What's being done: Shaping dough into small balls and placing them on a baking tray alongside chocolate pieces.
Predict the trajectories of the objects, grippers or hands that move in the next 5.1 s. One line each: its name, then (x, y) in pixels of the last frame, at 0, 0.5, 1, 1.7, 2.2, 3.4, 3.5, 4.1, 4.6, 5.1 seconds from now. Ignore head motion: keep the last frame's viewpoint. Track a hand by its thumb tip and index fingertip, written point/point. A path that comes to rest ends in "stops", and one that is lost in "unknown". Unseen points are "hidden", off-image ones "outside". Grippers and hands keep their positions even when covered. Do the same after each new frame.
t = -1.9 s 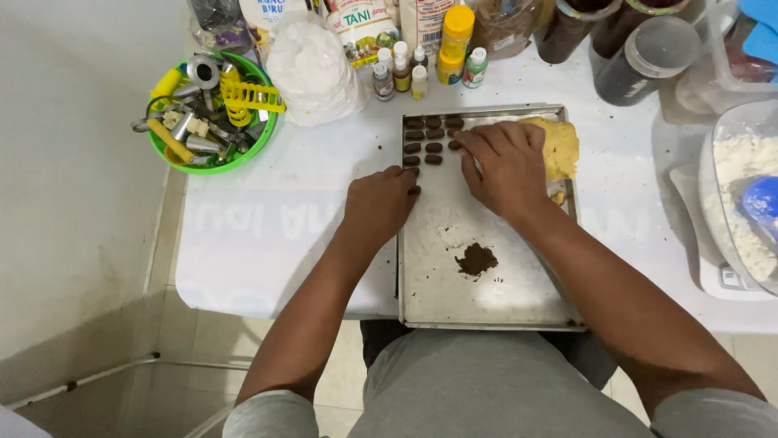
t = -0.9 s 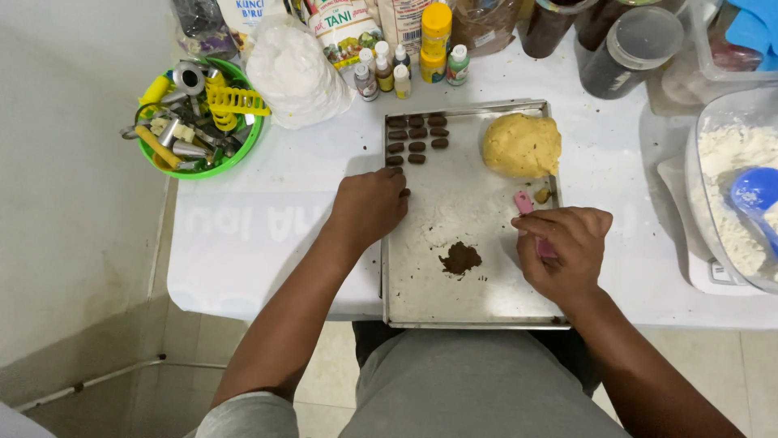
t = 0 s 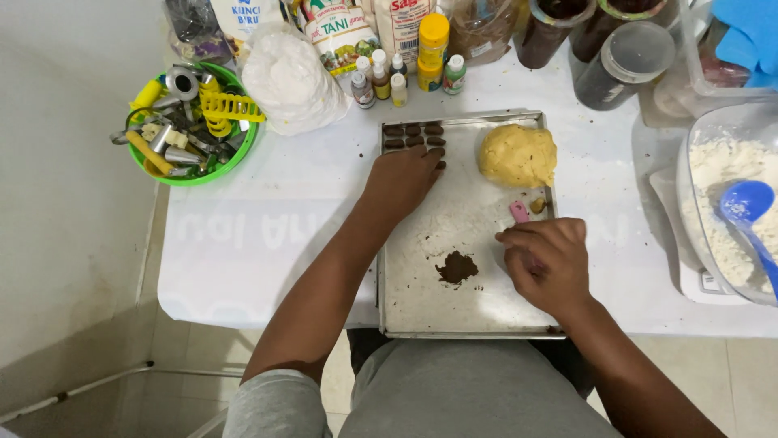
small chocolate dough log: hidden hidden hidden (490, 271) hidden (479, 267) (479, 267) (482, 264) (469, 261) (432, 258)
left hand: (438, 167)/(435, 158) (446, 246)/(445, 235) (460, 284)/(453, 271) (437, 283)/(444, 274) (436, 281)/(445, 263) (448, 272)/(446, 247) (448, 272)/(442, 243) (449, 264)/(430, 226) (443, 255)/(429, 223) (401, 217)/(453, 205)
right hand: (512, 243)/(500, 242) (469, 278)/(465, 258) (479, 271)/(479, 260) (485, 290)/(484, 281) (466, 280)/(458, 262) (484, 274)/(482, 266) (484, 274)/(483, 270) (494, 282)/(487, 268) (478, 267)/(477, 267) (430, 271)/(428, 256)

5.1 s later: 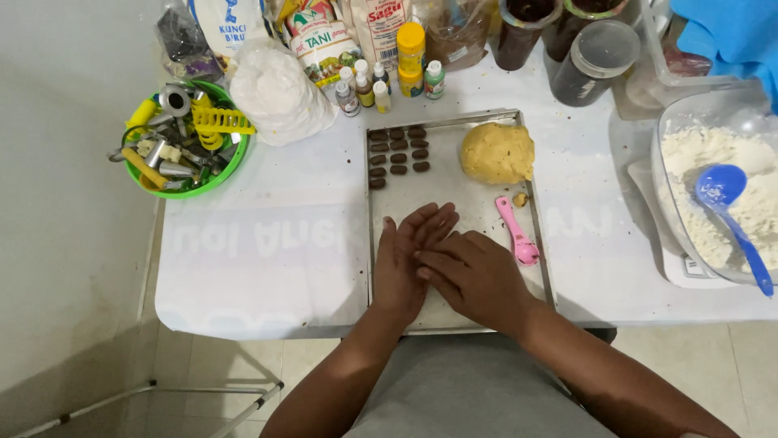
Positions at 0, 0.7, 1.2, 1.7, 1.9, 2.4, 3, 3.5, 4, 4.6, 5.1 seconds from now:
small chocolate dough log: (419, 257) hidden hidden hidden (406, 247) (407, 243) (408, 238) hidden hidden hidden hidden
left hand: (387, 217)/(438, 204) (358, 212)/(417, 200) (368, 213)/(426, 195) (354, 214)/(416, 190) (334, 211)/(388, 180) (338, 217)/(390, 187) (336, 215)/(385, 187) (360, 210)/(420, 192) (346, 215)/(404, 189) (352, 209)/(409, 185) (349, 211)/(410, 186)
right hand: (417, 269)/(415, 254) (412, 280)/(401, 233) (415, 283)/(403, 232) (414, 291)/(399, 240) (425, 294)/(404, 257) (423, 279)/(406, 238) (421, 272)/(411, 243) (412, 286)/(395, 247) (415, 276)/(402, 236) (414, 305)/(394, 269) (412, 296)/(395, 261)

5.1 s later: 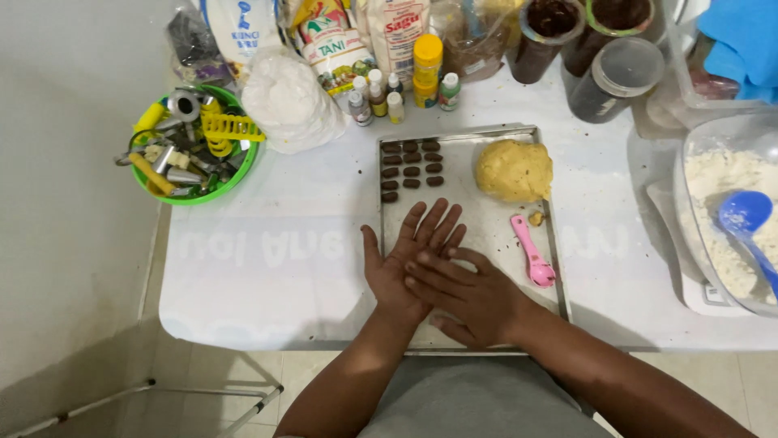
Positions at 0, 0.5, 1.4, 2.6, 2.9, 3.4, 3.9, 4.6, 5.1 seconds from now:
small chocolate dough log: hidden hidden (428, 253) (461, 257) (464, 256) (468, 252) (466, 246) stops
left hand: (361, 228)/(424, 204) (359, 232)/(423, 204) (396, 222)/(440, 215) (454, 238)/(467, 233) (460, 243)/(472, 241) (463, 246)/(471, 239) (455, 244)/(462, 239) (459, 243)/(461, 243) (449, 240)/(455, 232)
right hand: (424, 318)/(408, 282) (427, 295)/(417, 253) (438, 288)/(428, 261) (458, 269)/(464, 240) (462, 259)/(471, 236) (463, 259)/(469, 236) (470, 252)/(465, 236) (462, 255)/(462, 225) (465, 248)/(464, 225)

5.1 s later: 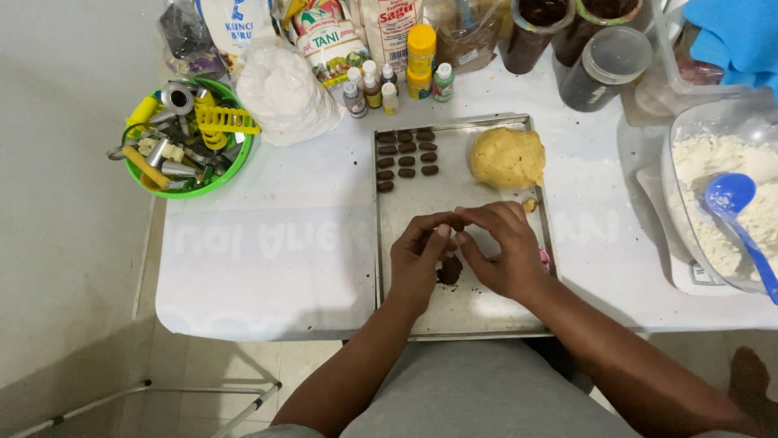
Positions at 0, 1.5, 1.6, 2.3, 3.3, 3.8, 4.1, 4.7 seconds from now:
small chocolate dough log: (458, 224) (406, 188) stops
left hand: (443, 224)/(450, 216) (396, 227)/(385, 217) (395, 227)/(386, 218) (401, 229)/(392, 220) (422, 232)/(418, 223) (421, 228)/(417, 221) (422, 230)/(417, 222) (421, 233)/(421, 228)
right hand: (460, 231)/(458, 207) (417, 187)/(414, 184) (417, 188)/(413, 184) (467, 279)/(446, 267) (459, 281)/(462, 270) (452, 284)/(446, 275) (455, 283)/(453, 275) (468, 285)/(462, 278)

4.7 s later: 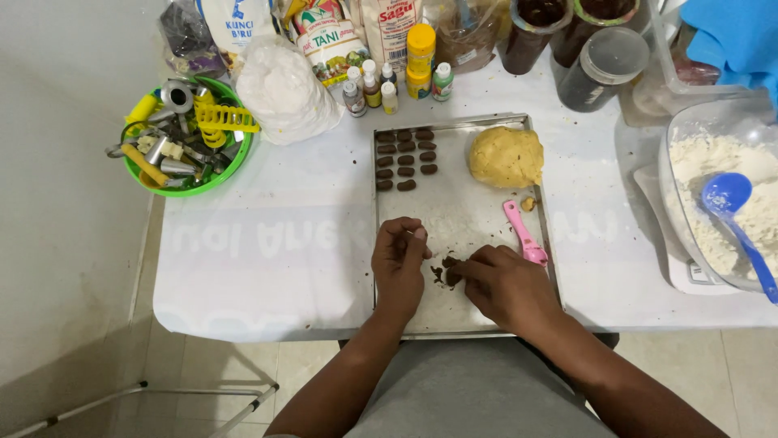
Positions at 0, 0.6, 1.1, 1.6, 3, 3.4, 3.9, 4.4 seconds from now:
small chocolate dough log: (452, 265) (472, 254) (409, 253) (417, 247) (412, 247) hidden hidden hidden
left hand: (420, 232)/(419, 227) (425, 235)/(425, 224) (387, 209)/(427, 200) (374, 214)/(417, 206) (402, 221)/(427, 196) (363, 215)/(417, 194) (344, 220)/(396, 186) (345, 221)/(403, 187)
right hand: (466, 284)/(460, 278) (476, 265)/(467, 249) (411, 260)/(408, 249) (420, 253)/(412, 234) (420, 255)/(414, 250) (402, 288)/(386, 250) stops

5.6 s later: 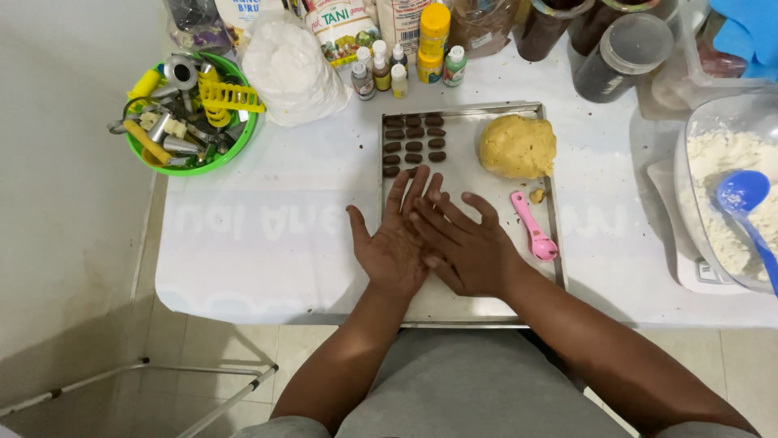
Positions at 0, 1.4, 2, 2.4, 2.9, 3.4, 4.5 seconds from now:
small chocolate dough log: (413, 229) hidden hidden hidden hidden (418, 235) (434, 169)
left hand: (346, 207)/(406, 171) (346, 204)/(404, 169) (346, 206)/(404, 169) (345, 207)/(403, 169) (344, 207)/(401, 169) (347, 211)/(405, 170) (351, 216)/(377, 174)
right hand: (422, 259)/(409, 216) (420, 264)/(404, 226) (424, 257)/(408, 219) (419, 271)/(400, 232) (417, 262)/(402, 236) (420, 247)/(420, 235) (442, 176)/(441, 166)

